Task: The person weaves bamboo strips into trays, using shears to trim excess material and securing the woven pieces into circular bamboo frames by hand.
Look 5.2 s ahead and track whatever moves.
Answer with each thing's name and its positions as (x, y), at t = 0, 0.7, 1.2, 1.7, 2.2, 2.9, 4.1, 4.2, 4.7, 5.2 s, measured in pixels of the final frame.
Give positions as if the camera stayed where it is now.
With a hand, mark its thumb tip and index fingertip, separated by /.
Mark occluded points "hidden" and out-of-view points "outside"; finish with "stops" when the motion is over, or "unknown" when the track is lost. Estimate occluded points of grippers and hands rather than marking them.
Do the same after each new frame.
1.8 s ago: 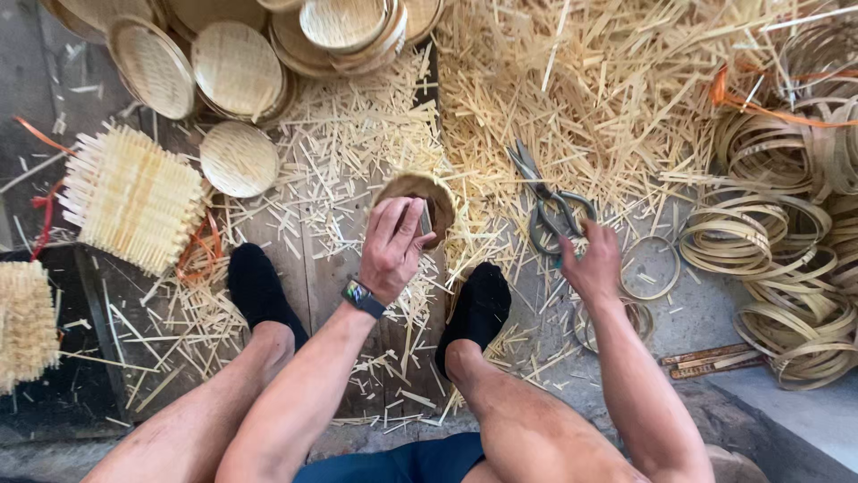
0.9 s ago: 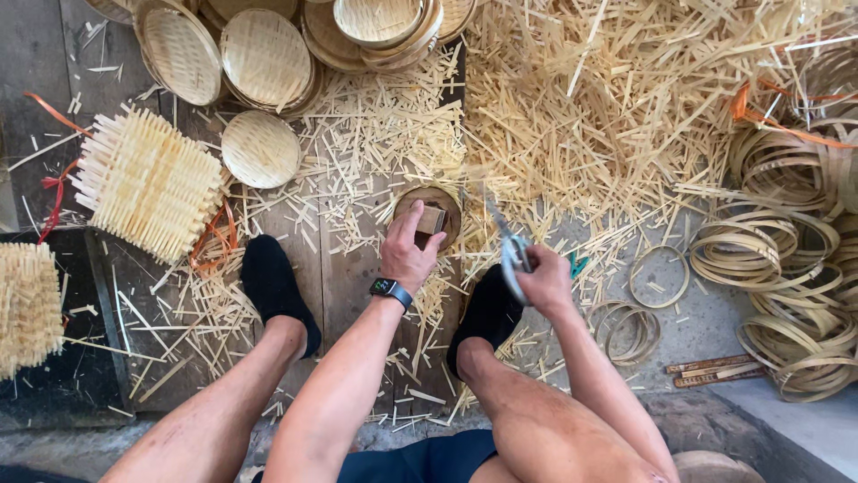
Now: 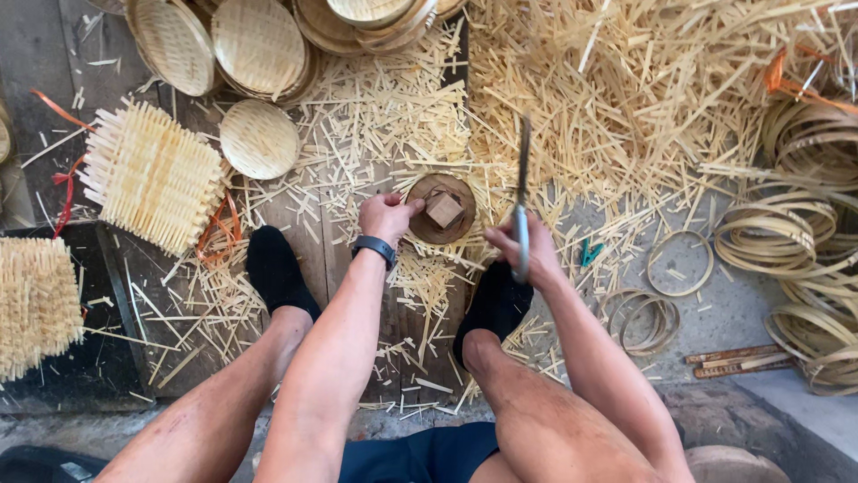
large metal shears: (521, 208) (528, 234) (510, 222) (520, 209) (499, 205) (512, 206) (522, 202) (537, 200) (572, 181) (582, 184)
round wooden mold with block handle: (441, 208) (438, 211) (442, 214) (439, 210) (442, 218) (439, 218) (442, 221) (443, 220) (456, 224) (450, 233)
small round woven bamboo tray: (441, 209) (435, 211) (438, 214) (436, 208) (440, 215) (439, 216) (440, 221) (440, 220) (453, 224) (446, 236)
left hand: (420, 204)/(399, 204) (454, 224)/(425, 191) (456, 228)/(441, 199) (457, 228)/(447, 195) (453, 229)/(445, 200) (452, 235)/(442, 205) (448, 247)/(450, 208) (456, 245)/(454, 206) (467, 249)/(463, 207) (428, 220)/(421, 203)
right hand: (486, 232)/(504, 230) (512, 250)/(539, 240) (536, 236)/(549, 230) (532, 219)/(557, 206) (513, 219)/(541, 197) (531, 221)/(555, 203) (546, 214)/(561, 211) (543, 219)/(566, 208) (573, 213)/(601, 202) (480, 228)/(480, 226)

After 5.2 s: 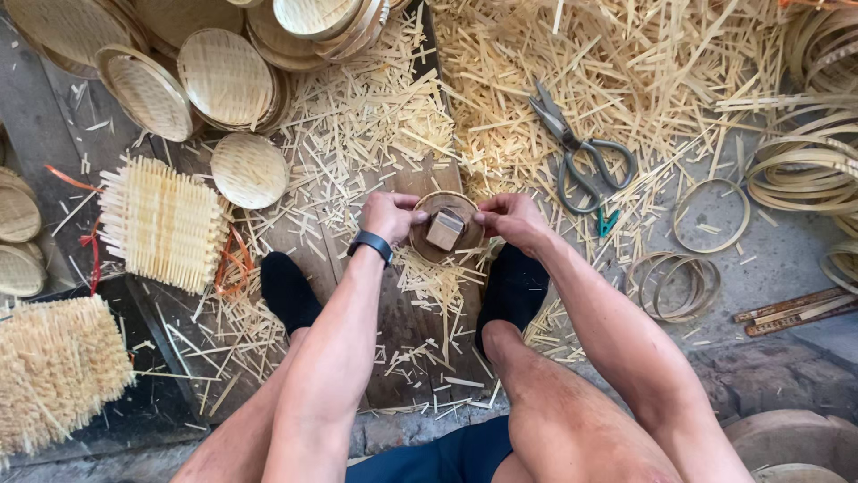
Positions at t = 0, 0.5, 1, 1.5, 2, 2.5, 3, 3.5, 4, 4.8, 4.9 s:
round wooden mold with block handle: (445, 228) (445, 228) (445, 228) (458, 234) (472, 224) (421, 237) (394, 225) (377, 232) (377, 232) (377, 232) hidden
small round woven bamboo tray: (446, 228) (444, 229) (441, 223) (433, 234) (358, 207) outside stops
woven bamboo mat: hidden hidden hidden hidden hidden hidden (105, 233) (90, 246) (303, 255) (429, 190) (410, 206)
woven bamboo mat: hidden hidden hidden hidden hidden hidden hidden hidden hidden (289, 205) (197, 226)
left hand: (424, 216)/(415, 200) (421, 214)/(411, 205) (425, 251)/(427, 245) (430, 251)/(419, 230) (343, 147)/(353, 157) (404, 223)/(422, 238) (205, 229)/(141, 213) (181, 263)/(179, 258) (382, 268)/(383, 267) (242, 242)/(247, 241) (178, 272)/(184, 265)
right hand: (476, 215)/(477, 213) (474, 216)/(478, 217) (465, 238)/(472, 239) (450, 241)/(463, 226) (497, 222)/(489, 208) (463, 226)/(440, 213) (449, 224)/(448, 226) (452, 219)/(453, 223) (478, 201)/(457, 211) (493, 190)/(493, 188) (482, 195)/(484, 190)

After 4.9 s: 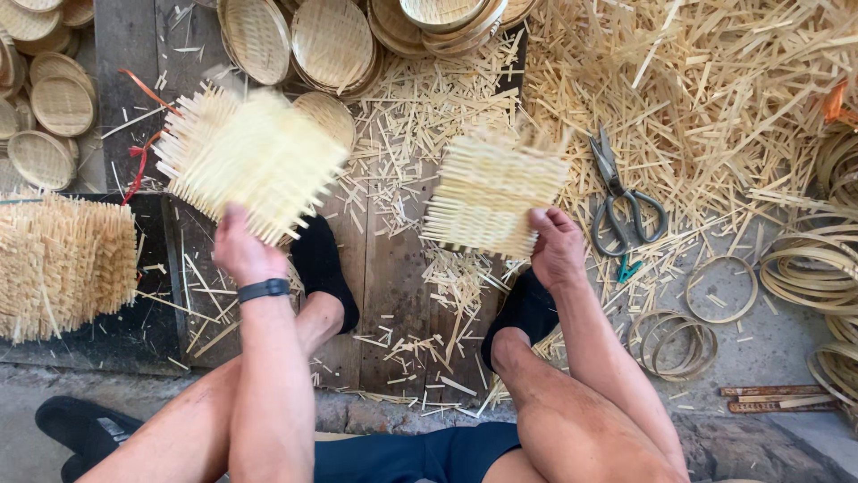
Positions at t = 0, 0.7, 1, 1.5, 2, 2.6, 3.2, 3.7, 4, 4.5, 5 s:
woven bamboo mat: (495, 195) (460, 213) (475, 217) (466, 205) stops
woven bamboo mat: (264, 166) (229, 160) stops
thin bamboo ring: (721, 290) (721, 290) (721, 290) (734, 283) (509, 359) (447, 387) (445, 292) (461, 273) (471, 264) (471, 226) (476, 205)
left hand: (230, 205)/(232, 202) (430, 226)/(425, 214) (426, 229)/(421, 210) (395, 204)/(371, 185) (529, 201)/(551, 210) (431, 163)/(456, 245) (427, 172)/(439, 196) (457, 181)/(449, 201) (441, 167)/(442, 194) (435, 164)/(443, 173) (445, 197)/(441, 185)
right hand: (534, 212)/(534, 208) (496, 223)/(499, 217) (507, 225)/(517, 217) (694, 283)/(698, 283) (543, 247)/(550, 206) (480, 241)/(470, 229) (545, 172)/(523, 199) (513, 189)/(536, 236) (538, 174)/(551, 226) (526, 204)/(520, 198) (516, 202)/(522, 190)

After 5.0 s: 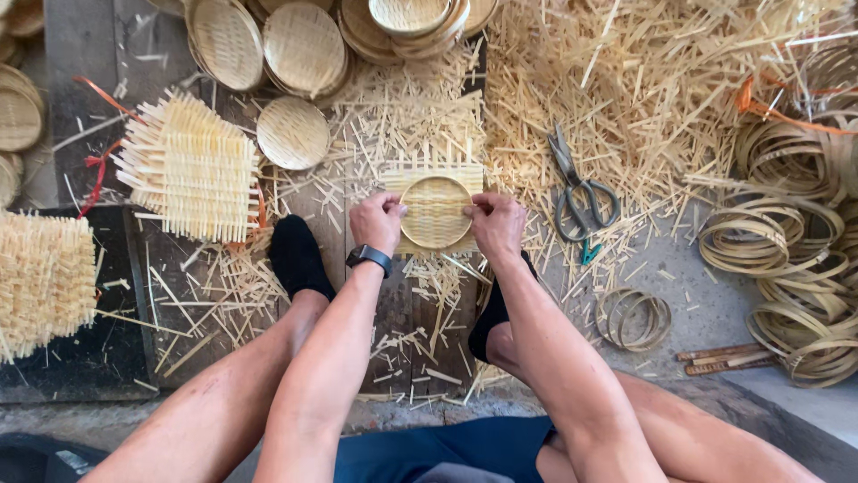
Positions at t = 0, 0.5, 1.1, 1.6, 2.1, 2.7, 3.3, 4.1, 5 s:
large metal shears: (576, 185) (576, 185) (576, 185) (576, 185) (576, 185) (576, 185) (574, 190) (499, 217) (509, 203)
round wooden mold with block handle: hidden hidden hidden hidden hidden (441, 175) (466, 225) (447, 190) (452, 197)
woven bamboo mat: (434, 205) (434, 205) (434, 205) (452, 201) (447, 196) (466, 178) (496, 224) (464, 178) (471, 185)
thin bamboo ring: (436, 212) (440, 210) (438, 210) (449, 205) (446, 203) (459, 181) (490, 224) (460, 180) (467, 187)
left hand: (404, 209)/(399, 197) (408, 206)/(399, 200) (406, 205)/(397, 202) (455, 176)/(457, 167) (449, 171)/(441, 180) (452, 186)/(445, 166) (452, 243)/(482, 215) (456, 206)/(441, 175) (452, 221)/(456, 182)
right hand: (471, 209)/(476, 199) (471, 205)/(478, 199) (473, 209)/(478, 204) (441, 228)/(435, 250) (472, 203)/(472, 209) (646, 151)/(652, 156) (579, 226)/(595, 205) (504, 241)/(529, 231) (530, 217)/(543, 205)

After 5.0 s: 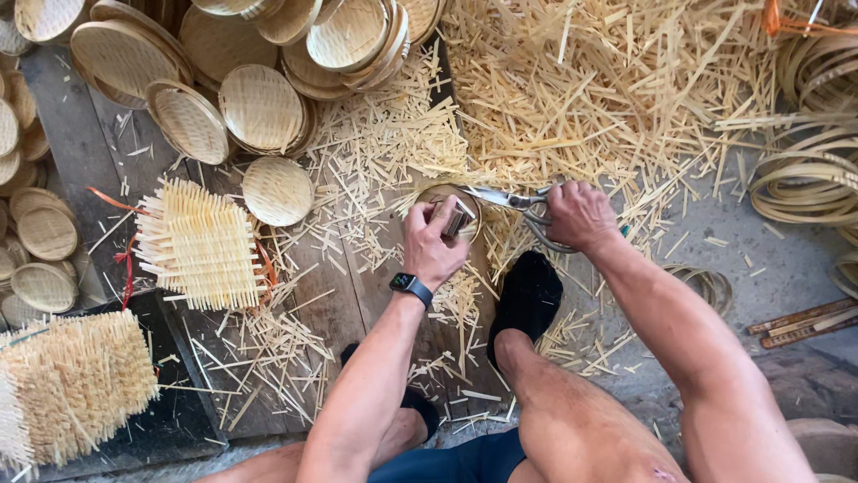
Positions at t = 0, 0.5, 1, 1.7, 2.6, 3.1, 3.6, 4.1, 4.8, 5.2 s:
large metal shears: (520, 204) (524, 202) (503, 208) (513, 206) (508, 211) (570, 172) (569, 162) stops
round wooden mold with block handle: (450, 216) (449, 221) (453, 226) (449, 227) (450, 235) (455, 234) (455, 234) (455, 234) (463, 242) (488, 243)
woven bamboo mat: (446, 216) (447, 220) (451, 225) (447, 226) (448, 234) (448, 234) (458, 241) (455, 233) (459, 214) (346, 114)
thin bamboo ring: (446, 216) (447, 220) (451, 225) (447, 227) (448, 234) (447, 235) (458, 241) (455, 233) (459, 214) (347, 114)
left hand: (457, 239)/(451, 199) (452, 240)/(453, 211) (443, 246)/(462, 221) (439, 246)/(450, 215) (437, 244)/(458, 229) (421, 223)/(402, 202) (438, 226)/(428, 221) (435, 238)/(439, 239) (450, 221)/(450, 205) (277, 109)/(310, 109)
right hand: (547, 215)/(562, 198) (529, 222)/(564, 192) (533, 218)/(547, 198) (526, 223)/(557, 198) (521, 226)/(548, 196) (563, 211)/(600, 183) (484, 219)/(487, 224) (482, 235)/(484, 242) (469, 227)/(466, 231) (509, 228)/(494, 238)

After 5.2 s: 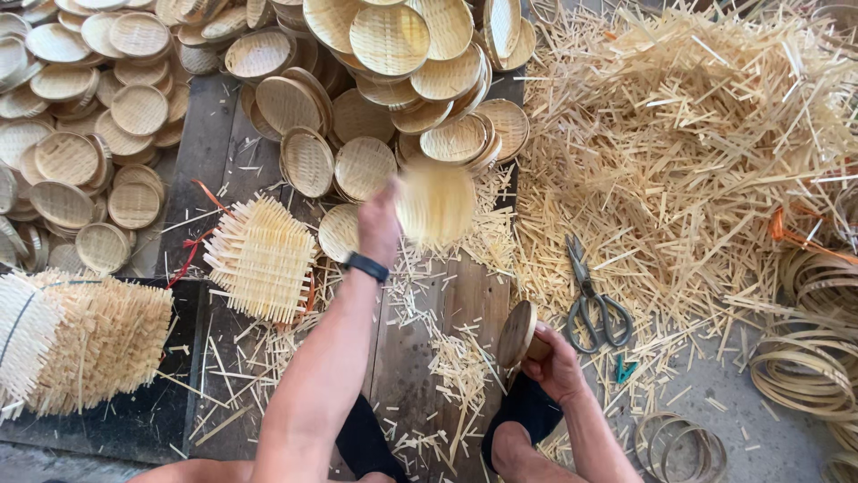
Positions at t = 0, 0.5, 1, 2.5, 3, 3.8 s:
round wooden mold with block handle: (520, 335) (482, 320) (467, 311) hidden hidden hidden
woven bamboo mat: (434, 203) (390, 48) hidden hidden hidden hidden
woven bamboo mat: (269, 268) (269, 268) (266, 247) (524, 306) (567, 341) (567, 341)
thin bamboo ring: (434, 203) (390, 48) hidden hidden hidden hidden
thin bamboo ring: hidden hidden hidden (694, 444) (684, 447) (510, 434)
left hand: (399, 184)/(416, 191) (464, 306)/(463, 300) (285, 284)/(266, 261) (437, 298)/(431, 277) (412, 267)/(384, 246) (503, 282)/(530, 331)
right hand: (541, 327)/(526, 334) (515, 308)/(493, 310) (487, 321)/(487, 319) (599, 349)/(611, 341) (700, 477)/outside (461, 323)/(472, 289)

